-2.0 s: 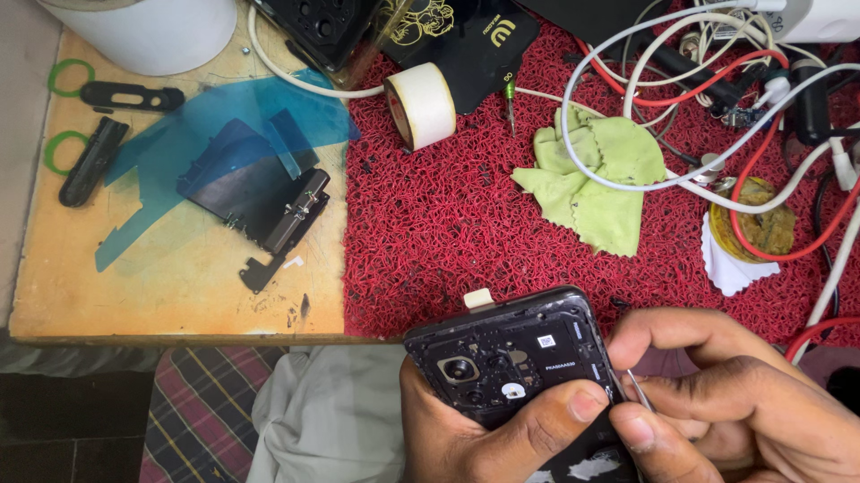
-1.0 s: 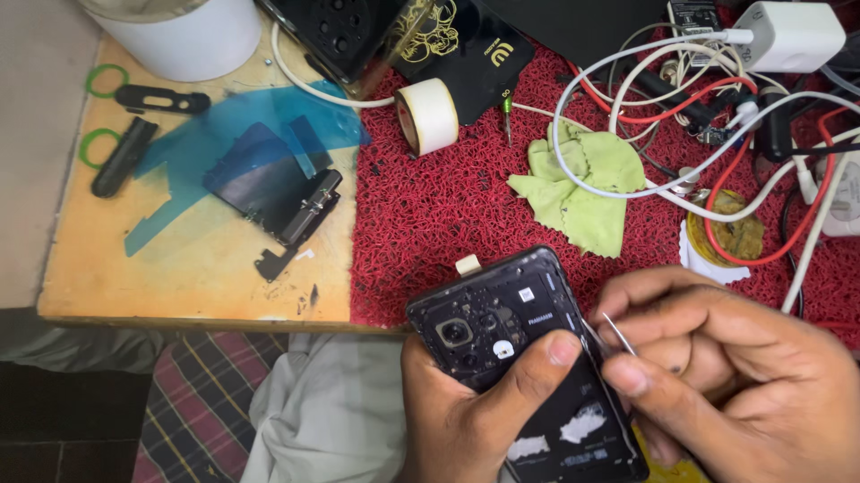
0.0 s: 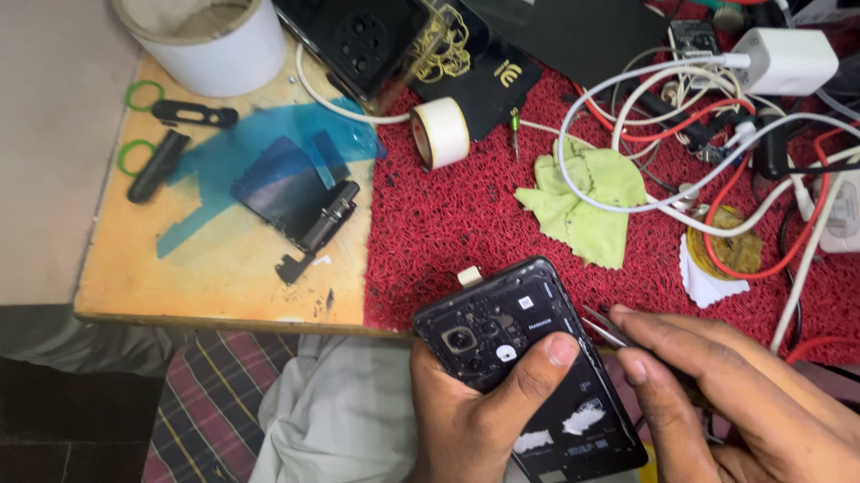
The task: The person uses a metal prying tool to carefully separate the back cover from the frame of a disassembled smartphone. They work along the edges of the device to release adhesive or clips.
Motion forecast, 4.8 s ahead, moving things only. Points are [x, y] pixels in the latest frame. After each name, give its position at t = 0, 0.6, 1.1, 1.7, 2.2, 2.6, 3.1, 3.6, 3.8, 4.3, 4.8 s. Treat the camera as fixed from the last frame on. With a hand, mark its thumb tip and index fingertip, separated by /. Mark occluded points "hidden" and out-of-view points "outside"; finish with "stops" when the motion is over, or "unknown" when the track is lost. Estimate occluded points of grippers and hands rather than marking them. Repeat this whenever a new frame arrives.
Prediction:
black smartphone with exposed back: [529, 376] [527, 377] [522, 386] [522, 377] [518, 376] [519, 386] [515, 388] [530, 382] stops
metal tweezers: [629, 343] [623, 360] [626, 377] [637, 385] [639, 387] [647, 407] [639, 418] [664, 421] [659, 417] [653, 418] [642, 405]
left hand: [559, 343]/[555, 335] [561, 348]/[558, 343] [566, 366]/[561, 346] [564, 354]/[558, 335] [560, 361]/[558, 340] [565, 389]/[596, 347] [568, 390]/[603, 354] [579, 379]/[622, 352] [579, 383]/[612, 347] [584, 388]/[617, 356] [583, 380]/[617, 345]
right hand: [630, 341]/[636, 307] [615, 367]/[621, 335] [606, 386]/[607, 358] [624, 393]/[626, 367] [631, 396]/[630, 384] [634, 419]/[642, 415] [630, 429]/[643, 423] [635, 427]/[653, 420] [636, 425]/[653, 418] [631, 422]/[659, 418] [623, 398]/[649, 406]

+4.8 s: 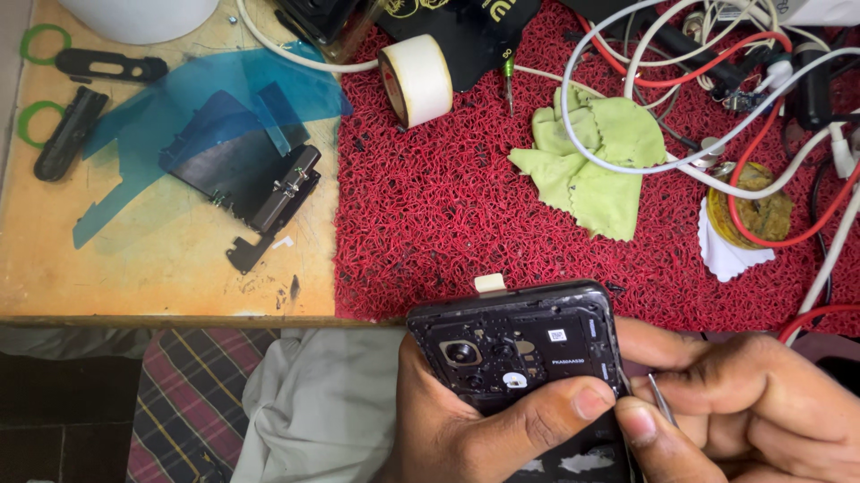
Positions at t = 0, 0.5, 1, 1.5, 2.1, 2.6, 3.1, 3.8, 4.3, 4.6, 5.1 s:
black smartphone with exposed back: [527, 393] [529, 398] [536, 387] [536, 394] [539, 396] [541, 395] [543, 397] [533, 385] [512, 372] [513, 368] [518, 374]
metal tweezers: [662, 404] [671, 398] [682, 412] [678, 424] [672, 427] [673, 411] [671, 400] [660, 372] [657, 367] [638, 375] [634, 362]
left hand: [599, 393]/[642, 341] [599, 412]/[647, 338] [603, 400]/[648, 343] [604, 415]/[650, 359] [607, 415]/[652, 365] [606, 411]/[652, 350] [619, 409]/[661, 343] [584, 375]/[582, 336] [566, 359]/[559, 340] [567, 354]/[565, 335] [572, 368]/[574, 335]
right hand: [638, 394]/[671, 406] [649, 398]/[673, 400] [655, 401]/[690, 408] [669, 441]/[619, 377] [672, 429]/[589, 370] [668, 407]/[627, 392] [645, 390]/[681, 397] [653, 395]/[666, 334] [638, 375]/[662, 336] [615, 376]/[628, 349] [614, 378]/[624, 348]

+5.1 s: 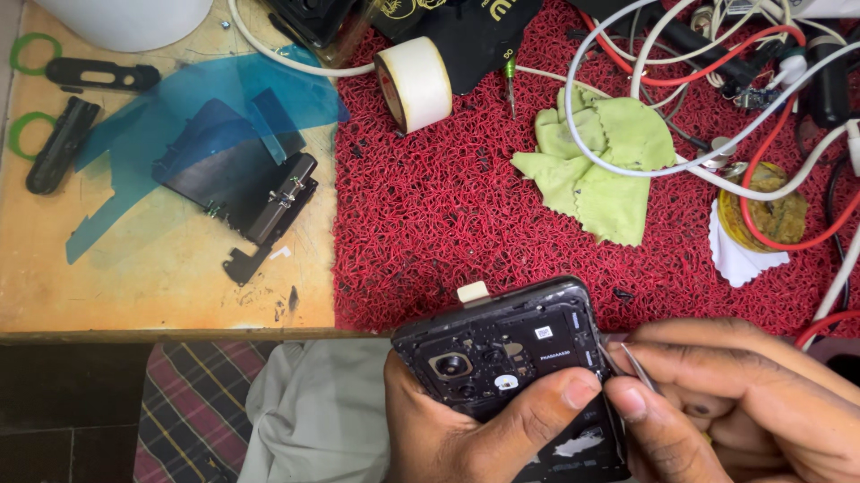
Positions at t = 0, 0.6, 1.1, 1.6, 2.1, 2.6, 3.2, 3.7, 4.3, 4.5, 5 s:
black smartphone with exposed back: [517, 392] [515, 394] [511, 395] [510, 389] [516, 390] [516, 390] [515, 393] [513, 394] [514, 378] [522, 387] [508, 450]
metal tweezers: [640, 373] [631, 369] [622, 370] [619, 355] [638, 369] [617, 345] [619, 337] [638, 349] [646, 377] [652, 377] hidden
left hand: [574, 386]/[575, 350] [572, 397]/[573, 346] [571, 400]/[564, 343] [571, 387]/[567, 339] [572, 383]/[565, 337] [569, 391]/[567, 336] [573, 389]/[567, 343] [573, 391]/[568, 356] [542, 355]/[557, 332] [548, 352]/[568, 342] [549, 444]/[553, 437]
right hand: [619, 389]/[629, 359] [624, 382]/[619, 364] [604, 387]/[620, 371] [603, 362]/[616, 346] [612, 359]/[610, 308] [616, 348]/[612, 303] [622, 326]/[623, 302] [624, 340]/[639, 313] [615, 382]/[615, 328] [623, 387]/[622, 330] [602, 457]/[576, 427]

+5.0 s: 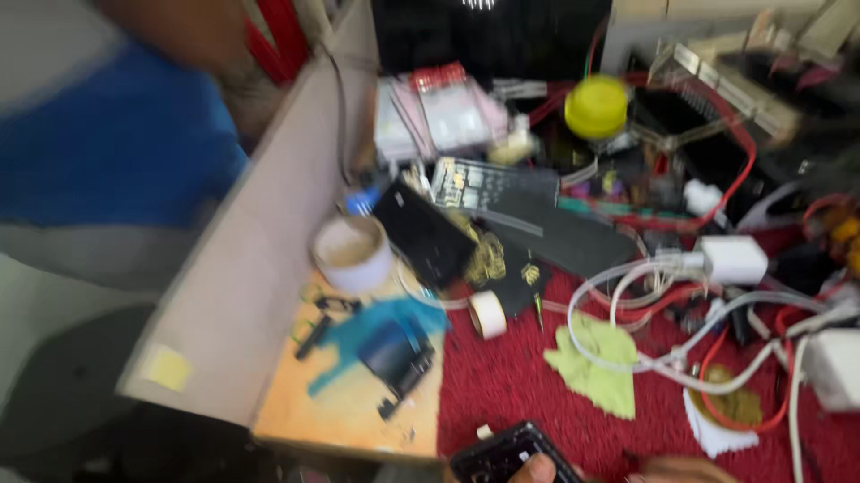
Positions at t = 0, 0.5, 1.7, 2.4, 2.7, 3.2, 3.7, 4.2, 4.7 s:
black smartphone with exposed back: [517, 459] [557, 446] [624, 424] [635, 410] [631, 403] [630, 402] [620, 399] [598, 379] [583, 364]
metal tweezers: hidden hidden [710, 394] [734, 393] [722, 382] [719, 375] [705, 367] [658, 330] [623, 302]
left hand: [555, 454]/[561, 451] [580, 441]/[574, 418] [638, 355]/[643, 322] [671, 364]/[664, 355] [673, 361]/[665, 357] [674, 360]/[667, 353] [669, 360]/[665, 342] [700, 401]/[686, 373] [595, 312]/[585, 296]
right hand: [614, 482]/[588, 451] [626, 411]/[618, 388] [696, 418]/[710, 426] [717, 404]/[741, 415] [712, 389]/[731, 403] [708, 387]/[727, 387] [693, 380]/[722, 387] [693, 374]/[694, 354] [658, 325]/[642, 295]

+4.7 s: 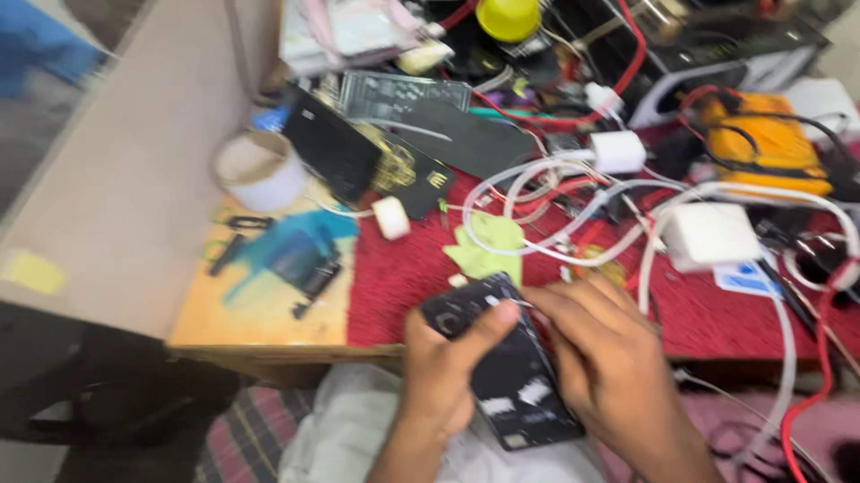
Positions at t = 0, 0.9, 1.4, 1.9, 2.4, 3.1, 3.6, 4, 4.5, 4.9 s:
black smartphone with exposed back: [503, 362] [492, 367] [493, 380] [489, 380] [488, 381] [491, 382] [485, 375] [489, 366] [494, 366] [497, 371]
metal tweezers: [529, 306] [567, 328] [562, 338] [594, 349] [574, 342] [578, 347] [619, 351] [599, 367] stops
left hand: [510, 316]/[505, 306] [513, 326]/[513, 316] [521, 346]/[526, 338] [519, 346]/[527, 340] [518, 342]/[525, 342] [521, 348]/[529, 349] [513, 331]/[520, 323] [518, 326]/[519, 329] [527, 331]/[524, 343] [533, 346]/[533, 352]
right hand: [558, 325]/[541, 298] [559, 332]/[567, 310] [580, 335]/[581, 316] [585, 347]/[595, 324] [588, 335]/[595, 329] [587, 337]/[586, 329] [603, 358]/[621, 331] [591, 382]/[593, 354] [591, 380]/[597, 365] [585, 378]/[591, 371]

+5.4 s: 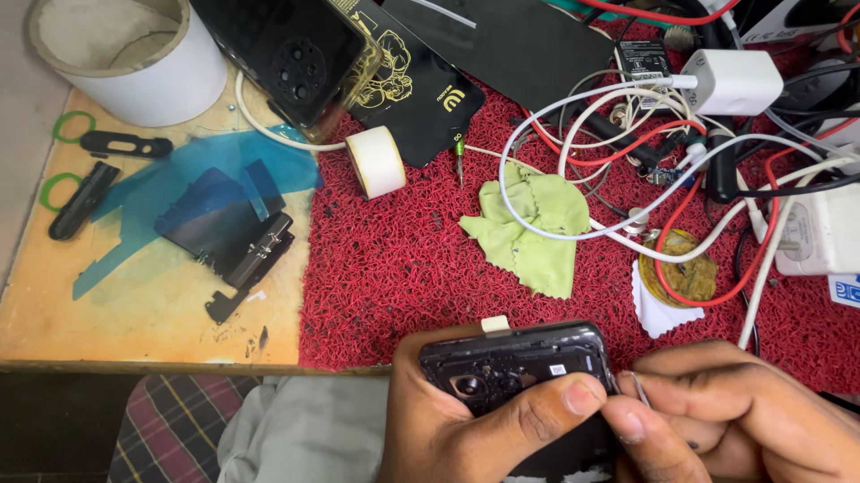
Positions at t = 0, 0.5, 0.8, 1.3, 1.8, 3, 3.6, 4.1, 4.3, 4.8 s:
black smartphone with exposed back: [528, 411] [530, 409] [534, 416] [528, 409] [525, 404] [533, 402] [522, 403] [518, 394] [525, 397] [537, 407]
metal tweezers: [641, 392] [647, 384] [647, 382] [678, 424] [652, 376] [642, 366] [711, 394] [652, 410] [654, 402] [655, 387]
left hand: [581, 395]/[576, 393] [586, 397]/[592, 384] [592, 408]/[593, 380] [576, 396]/[569, 398] [584, 388]/[578, 381] [585, 385]/[577, 374] [570, 384]/[576, 378] [565, 371]/[573, 380] [571, 376]/[564, 389] [577, 384]/[567, 395]
right hand: [632, 401]/[648, 403] [632, 394]/[652, 395] [634, 394]/[651, 392] [667, 421]/[683, 396] [637, 391]/[654, 375] [638, 378]/[639, 374] [674, 397]/[679, 381] [634, 421]/[648, 395] [636, 417]/[649, 394] [640, 400]/[653, 381]

